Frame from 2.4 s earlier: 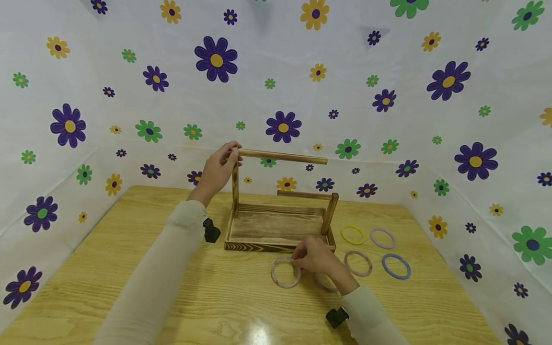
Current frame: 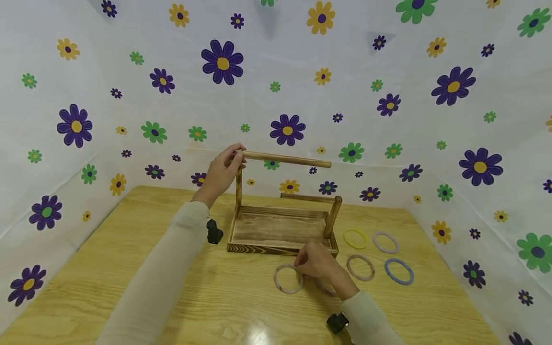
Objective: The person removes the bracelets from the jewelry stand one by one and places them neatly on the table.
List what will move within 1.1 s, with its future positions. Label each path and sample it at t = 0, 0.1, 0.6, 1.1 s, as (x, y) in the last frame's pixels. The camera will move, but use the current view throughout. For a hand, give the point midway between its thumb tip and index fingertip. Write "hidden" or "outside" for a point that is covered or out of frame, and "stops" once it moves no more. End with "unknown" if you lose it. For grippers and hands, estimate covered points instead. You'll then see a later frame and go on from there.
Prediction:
right hand: (297, 266) (296, 266) (297, 265) (303, 254)

